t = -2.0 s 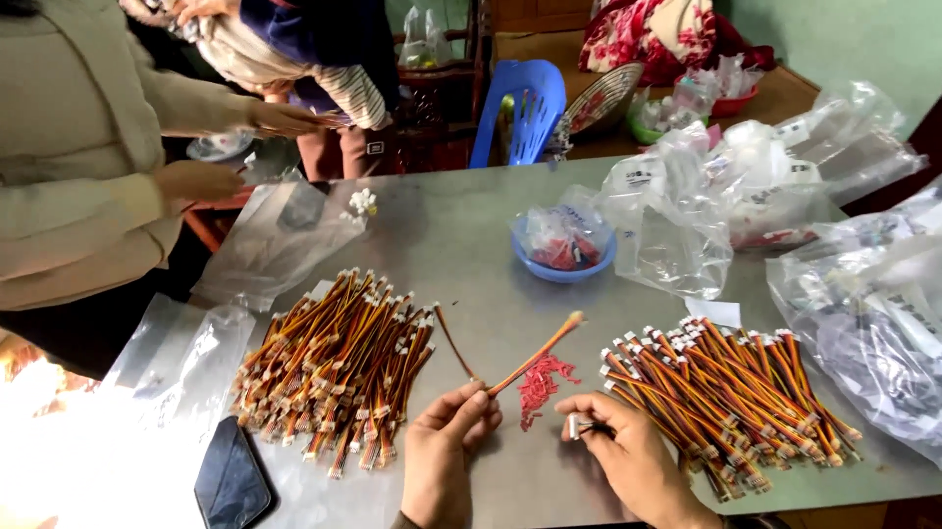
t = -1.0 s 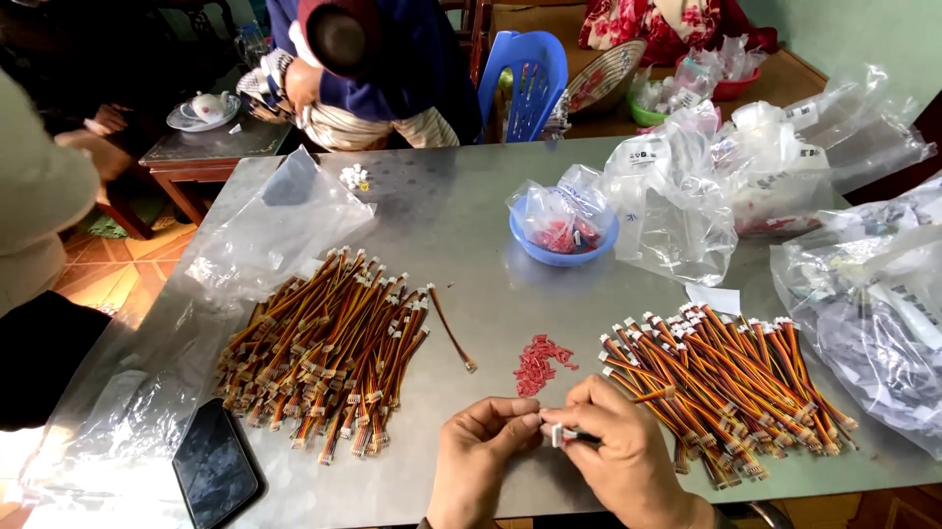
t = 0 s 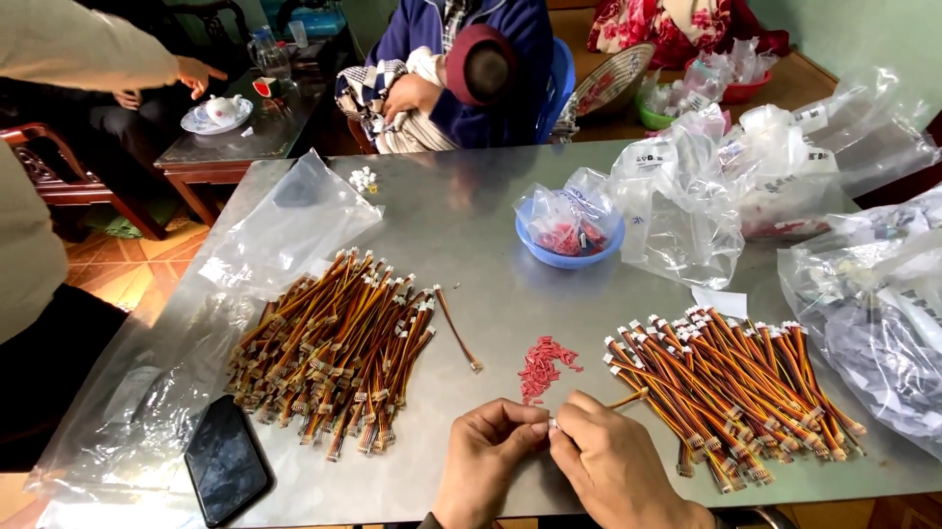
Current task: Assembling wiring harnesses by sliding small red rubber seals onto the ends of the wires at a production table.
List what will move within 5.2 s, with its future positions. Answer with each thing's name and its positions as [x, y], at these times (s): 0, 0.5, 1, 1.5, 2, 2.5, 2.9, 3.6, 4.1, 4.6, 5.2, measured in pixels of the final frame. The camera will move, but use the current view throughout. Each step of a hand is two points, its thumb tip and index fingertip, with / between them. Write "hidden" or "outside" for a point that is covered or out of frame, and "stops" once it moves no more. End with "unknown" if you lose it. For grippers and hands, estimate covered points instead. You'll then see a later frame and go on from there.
white connector tool with black wires: [555, 425] [642, 365] [583, 399] [550, 401] [582, 409] [561, 442] [565, 437] [559, 421] [552, 427] [594, 414] [542, 413]
orange wire harness: [608, 407] [667, 411] hidden hidden hidden hidden hidden hidden hidden hidden hidden
orange wire harness: hidden hidden hidden [417, 383] [539, 358] [614, 408] [604, 407] [615, 415] [609, 407] hidden hidden
left hand: [545, 427]/[543, 421] [456, 373]/[464, 355] [406, 306]/[407, 297] [395, 334]/[404, 328] [482, 392]/[484, 379] [526, 415]/[528, 400] [530, 422]/[532, 408] [533, 419]/[534, 408] [525, 417]/[523, 406] [436, 317]/[430, 313] [391, 305]/[416, 295]
right hand: [555, 429]/[578, 445] [631, 378]/[639, 355] [563, 407]/[559, 400] [564, 395]/[563, 396] [579, 413]/[555, 385] [565, 428]/[538, 410] [544, 430]/[533, 416] [562, 420]/[579, 442] [537, 441]/[551, 409] [580, 425]/[585, 426] [560, 415]/[553, 410]

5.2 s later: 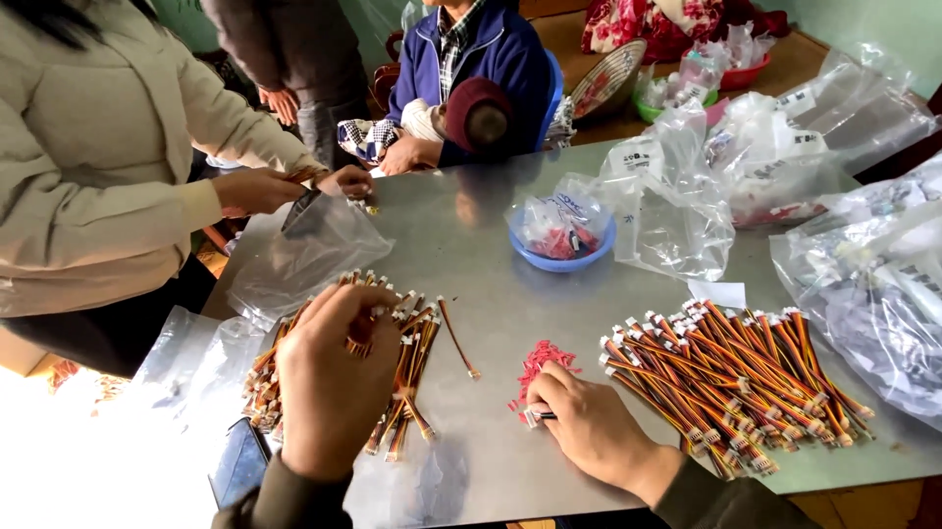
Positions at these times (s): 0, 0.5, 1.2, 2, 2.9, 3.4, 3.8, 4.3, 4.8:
white connector tool with black wires: [537, 416] [575, 435] [547, 442] [545, 422] [642, 367] [532, 427] [544, 416] [565, 406] [562, 427]
orange wire harness: [400, 385] [531, 358] [596, 404] [595, 410] [665, 400] hidden hidden hidden hidden
orange wire harness: hidden hidden hidden hidden hidden hidden [397, 393] [449, 357] [507, 342]
left hand: [373, 323]/[394, 311] [474, 403]/[471, 385] [525, 424]/[529, 409] [523, 424]/[526, 413] [430, 323]/[422, 298] [436, 330]/[434, 331] [385, 301]/[386, 282] [429, 371]/[436, 373] [476, 397]/[481, 383]
right hand: [555, 416]/[547, 412] [593, 438]/[554, 424] [541, 425]/[523, 417] [551, 420]/[567, 437] [631, 378]/[633, 340] [540, 429]/[525, 425] [559, 415]/[533, 400] [565, 415]/[542, 408] [547, 426]/[531, 412]

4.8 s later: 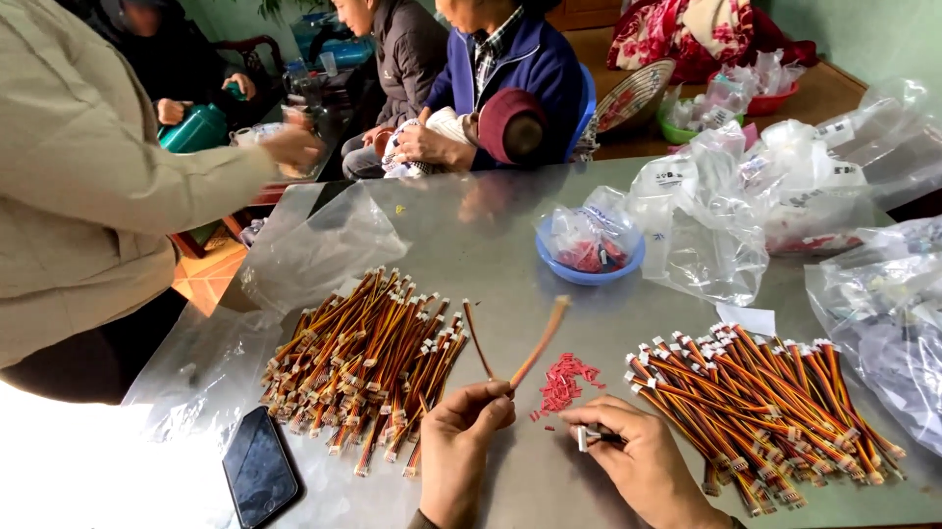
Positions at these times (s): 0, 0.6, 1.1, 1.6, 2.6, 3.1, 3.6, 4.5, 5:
white connector tool with black wires: [590, 438] [576, 453] [577, 455] [570, 436] [578, 440] [585, 433] [596, 464] [571, 456] [565, 440]
orange wire harness: [539, 347] [621, 402] [613, 411] [623, 415] hidden hidden hidden hidden hidden
orange wire harness: hidden hidden hidden hidden hidden [461, 396] [575, 374] [623, 423] [621, 418]
left hand: [505, 400]/[510, 387] [546, 427]/[549, 414] [553, 431]/[553, 422] [558, 438]/[556, 430] [425, 341]/[433, 333] [432, 381]/[439, 375] [517, 421]/[525, 411] [546, 433]/[546, 424] [552, 439]/[552, 430]
right hand: [574, 436]/[558, 420] [594, 444]/[554, 418] [572, 449]/[547, 422] [576, 433]/[599, 455] [560, 442]/[555, 434] [606, 439]/[586, 430] [602, 464]/[562, 445] [559, 446]/[543, 427] [576, 435]/[598, 458]

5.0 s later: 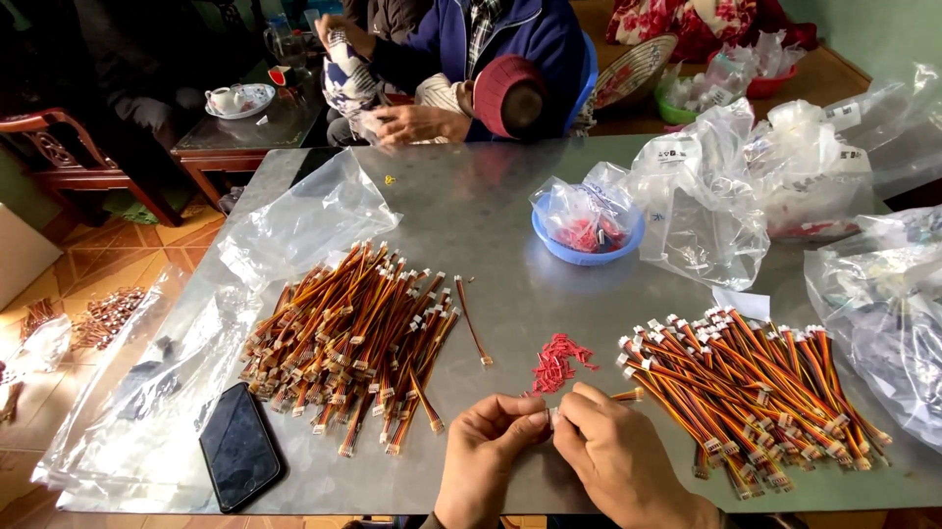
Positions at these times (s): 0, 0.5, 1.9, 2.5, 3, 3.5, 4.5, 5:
white connector tool with black wires: [555, 419] [616, 393] [590, 436] [559, 433] [558, 423] [551, 414] [536, 408] [580, 421]
orange wire harness: [612, 398] [595, 389] hidden hidden hidden hidden hidden hidden
orange wire harness: hidden hidden [543, 333] [613, 391] [606, 395] [613, 402] hidden hidden
orange wire harness: hidden hidden hidden hidden hidden hidden [436, 358] [515, 335]
left hand: [541, 418]/[541, 409] [508, 407]/[521, 386] [505, 393]/[508, 384] [531, 408]/[536, 397] [527, 409]/[528, 399] [536, 414]/[539, 406] [425, 317]/[439, 313] [454, 373]/[452, 351]
right hand: [566, 414]/[588, 437] [614, 398]/[617, 396] [603, 426]/[571, 420] [556, 415]/[539, 404] [539, 455]/[533, 411] [555, 417]/[577, 435] [555, 414]/[545, 409] [583, 420]/[558, 392]

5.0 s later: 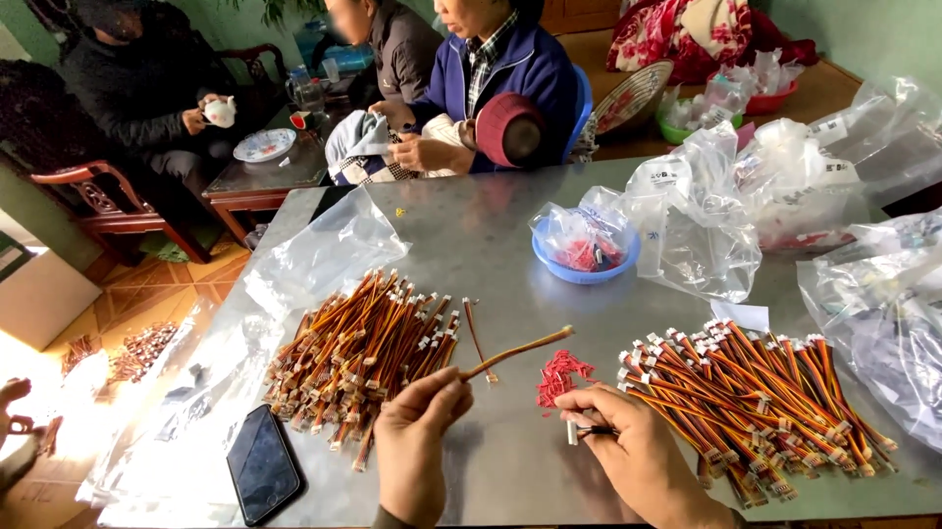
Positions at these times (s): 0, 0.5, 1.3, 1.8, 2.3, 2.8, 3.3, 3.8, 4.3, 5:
white connector tool with black wires: [580, 432] [562, 442] [563, 430] [623, 402] [678, 376] [559, 425] [557, 423] [579, 437] [572, 449] [567, 438]
orange wire harness: [515, 351] [618, 413] [611, 406] [616, 414] [703, 420] hidden hidden hidden hidden hidden
orange wire harness: hidden hidden hidden hidden hidden hidden hidden [496, 370] [622, 414] [619, 411]
left hand: [458, 388]/[457, 368] [532, 424]/[540, 411] [535, 423]/[536, 413] [544, 430]/[548, 423] [454, 354]/[449, 348] [463, 364]/[464, 357] [456, 347]/[452, 361] [459, 383]/[460, 369] [533, 423]/[537, 411] [532, 426]/[535, 414]
right hand: [584, 431]/[558, 404] [567, 431]/[542, 416] [547, 461]/[541, 417] [559, 423]/[578, 447] [663, 389]/[678, 355] [570, 432]/[545, 415] [581, 432]/[551, 412] [570, 423]/[559, 414] [567, 428]/[548, 416] [552, 465]/[545, 431]

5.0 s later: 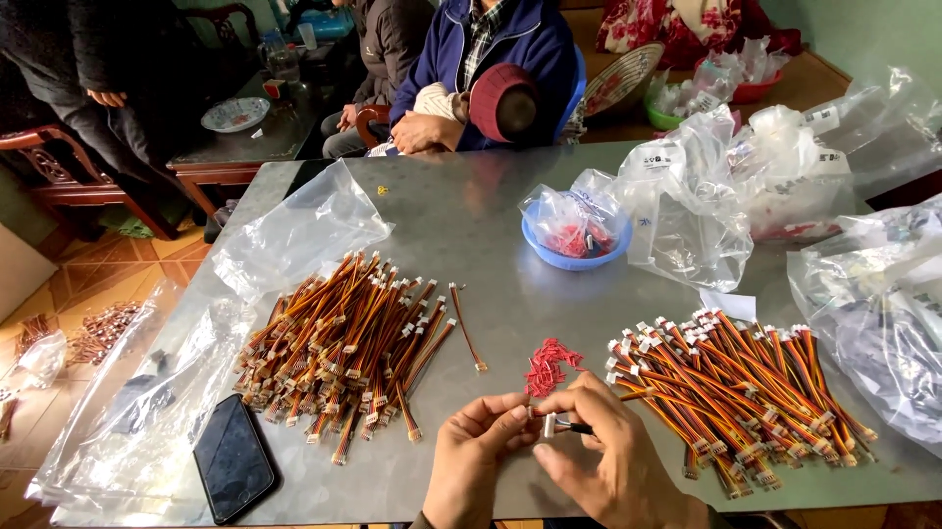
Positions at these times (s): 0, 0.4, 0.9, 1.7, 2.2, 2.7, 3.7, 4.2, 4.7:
white connector tool with black wires: [559, 426] [605, 391] [653, 353] [590, 383] [583, 406] [584, 402] [562, 436] [558, 423] [548, 424]
orange wire harness: [612, 400] [612, 401] [681, 403] hidden hidden hidden hidden hidden hidden
orange wire harness: hidden hidden hidden [420, 357] [522, 324] [546, 345] [614, 406] [608, 398] [599, 397]
left hand: [523, 413]/[526, 401] [542, 424]/[546, 417] [458, 344]/[453, 311] [412, 321]/[414, 318] [488, 386]/[485, 376] [488, 387]/[488, 377] [537, 420]/[537, 409] [528, 414]/[525, 401] [540, 426]/[540, 416]
right hand: [544, 454]/[537, 419] [566, 420]/[586, 443] [648, 368]/[678, 378] [607, 385]/[604, 379] [578, 407]/[558, 400] [587, 407]/[561, 398] [555, 432]/[535, 415] [548, 442]/[547, 423] [554, 424]/[576, 444]

